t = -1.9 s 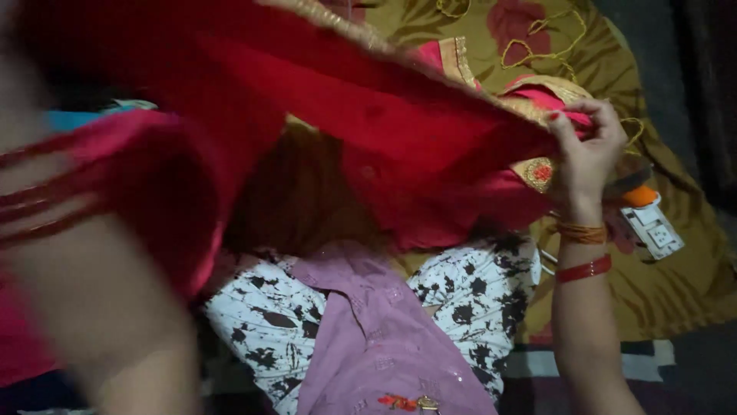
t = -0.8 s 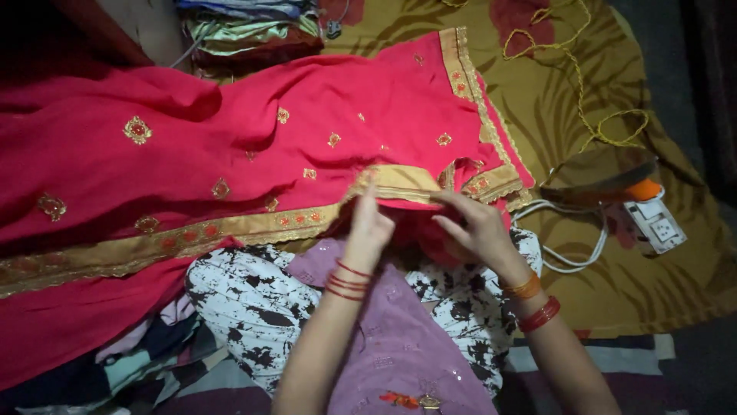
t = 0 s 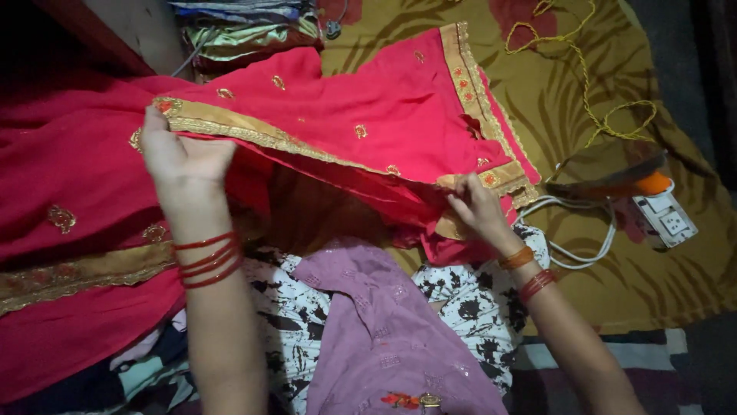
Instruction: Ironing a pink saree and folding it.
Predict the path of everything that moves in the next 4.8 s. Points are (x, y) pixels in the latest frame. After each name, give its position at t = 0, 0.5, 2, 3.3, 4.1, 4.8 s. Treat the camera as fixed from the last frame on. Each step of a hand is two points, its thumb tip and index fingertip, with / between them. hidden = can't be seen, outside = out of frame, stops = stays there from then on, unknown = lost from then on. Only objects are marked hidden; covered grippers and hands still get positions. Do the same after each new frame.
pink saree with gold border: (276, 127) (262, 136) (262, 150) (278, 144) (279, 147) (276, 159)
left hand: (154, 99)/(196, 74) (29, 120)/(83, 70) (349, 222)/(365, 222) (166, 177)/(195, 151) (126, 212)/(165, 178) (49, 210)/(95, 172)
right hand: (450, 197)/(460, 189) (416, 191)/(416, 182) (373, 222)/(373, 212) (407, 205)/(403, 187) (420, 200)/(412, 173) (437, 208)/(432, 202)

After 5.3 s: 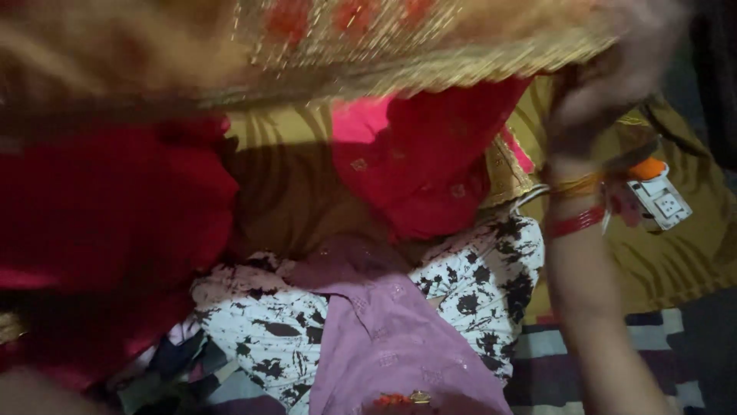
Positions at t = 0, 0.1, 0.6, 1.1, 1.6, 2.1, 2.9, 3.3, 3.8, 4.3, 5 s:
pink saree with gold border: (253, 58) (268, 75) (267, 158) (285, 161) (289, 162) (285, 166) (293, 161) (294, 167) (280, 161) (258, 116) (267, 144)
right hand: (547, 60)/(549, 40) (488, 117)/(480, 101) (402, 221)/(392, 207) (390, 239)/(384, 221) (411, 232)/(406, 207) (431, 237)/(427, 222) (396, 259)/(393, 238) (408, 256)/(402, 239) (501, 99)/(507, 80) (399, 195)/(395, 177) (432, 174)/(417, 157)

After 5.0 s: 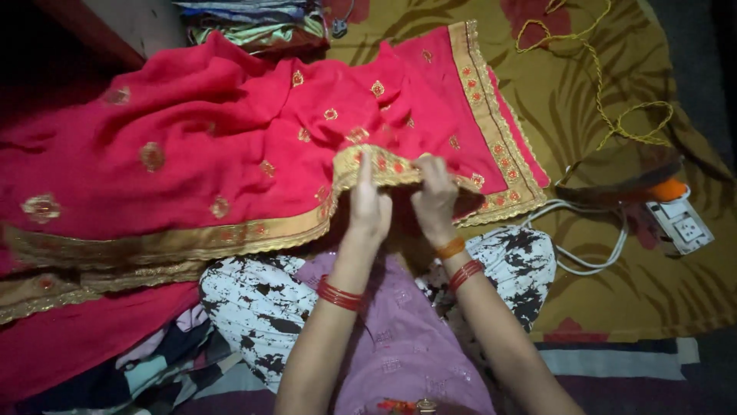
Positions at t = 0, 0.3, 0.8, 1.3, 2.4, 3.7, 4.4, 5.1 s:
pink saree with gold border: (265, 150) (243, 148) (253, 132) (260, 161) (297, 58) (290, 143) (326, 117) (309, 114)
left hand: (361, 157)/(375, 154) (258, 109)/(285, 91) (216, 174)/(224, 168) (353, 216)/(347, 224) (245, 25)/(197, 8) (349, 193)/(338, 171) (384, 187)/(367, 160) (365, 192)/(350, 165)
right hand: (429, 181)/(414, 164) (453, 182)/(446, 165) (418, 203)/(413, 188) (419, 215)/(419, 203) (613, 64)/(615, 43) (509, 183)/(500, 175) (519, 162)/(528, 161) (527, 166)/(545, 152)

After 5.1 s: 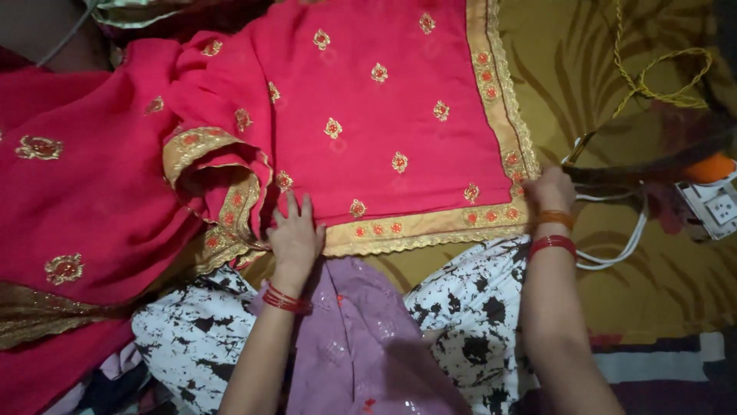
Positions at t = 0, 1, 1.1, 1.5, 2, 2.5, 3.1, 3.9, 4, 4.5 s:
pink saree with gold border: (248, 133) (145, 178) (111, 200) (82, 221) (32, 257) outside (73, 233) (188, 200) (189, 201) (142, 206)
left hand: (323, 227)/(304, 194) (116, 196)/(98, 166) (95, 219)/(35, 181) outside outside outside outside (173, 183)/(163, 190) (172, 189)/(172, 197) (124, 199)/(104, 185)
right hand: (520, 181)/(542, 164) (222, 202)/(208, 151) (159, 238)/(129, 182) (230, 131)/(199, 103) (141, 194)/(118, 176) outside (227, 185)/(246, 135) (219, 95)/(205, 86) (210, 87)/(182, 70) (178, 146)/(166, 126)

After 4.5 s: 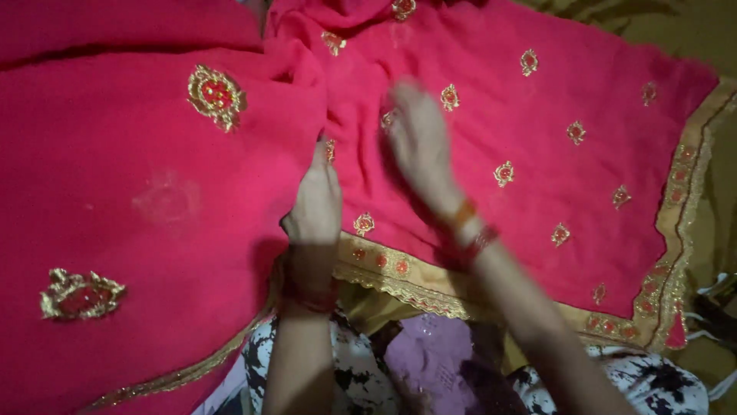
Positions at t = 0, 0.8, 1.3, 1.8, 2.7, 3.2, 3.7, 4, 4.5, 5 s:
pink saree with gold border: (334, 173) (391, 150) (437, 133) (442, 126) (426, 135) (426, 136) (398, 164) (416, 163) (456, 114) (480, 96)
left hand: (324, 160)/(312, 136) (389, 166)/(379, 126) (472, 273)/(491, 239) (462, 279)/(478, 266) (496, 241)/(499, 204) (494, 57)/(491, 36) (479, 17)/outside (521, 128)/(514, 82) (511, 139)/(499, 101) (478, 182)/(463, 146)
right hand: (394, 121)/(394, 93) (628, 259)/(661, 242) (665, 309)/(680, 310) (645, 297)/(692, 293) (529, 263)/(550, 224) (724, 150)/(733, 139) unknown

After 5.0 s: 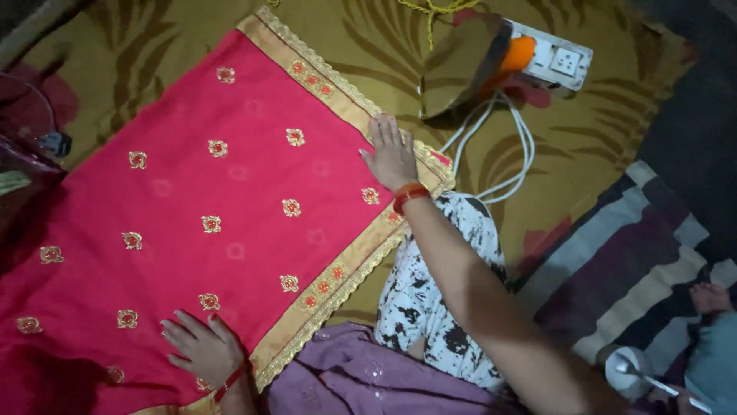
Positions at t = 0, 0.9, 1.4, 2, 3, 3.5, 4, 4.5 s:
pink saree with gold border: (184, 236) (181, 251) stops
orange and white electric iron: (474, 69) (476, 86) (479, 80) (476, 79) (323, 181) (310, 174) (277, 163) (319, 179)
left hand: (211, 316)/(174, 314) (406, 149)/(377, 128) (480, 78)/(446, 58) (487, 73)/(451, 49) (226, 291)/(183, 306) (237, 281)/(194, 285) (257, 275)/(220, 267) (241, 292)/(199, 290)
right hand: (358, 149)/(373, 117) (506, 75)/(509, 64) (510, 70)/(498, 67) (494, 64)/(499, 57) (322, 159)/(321, 150) (289, 164)/(306, 153) (248, 150)/(272, 142) (293, 170)/(312, 159)

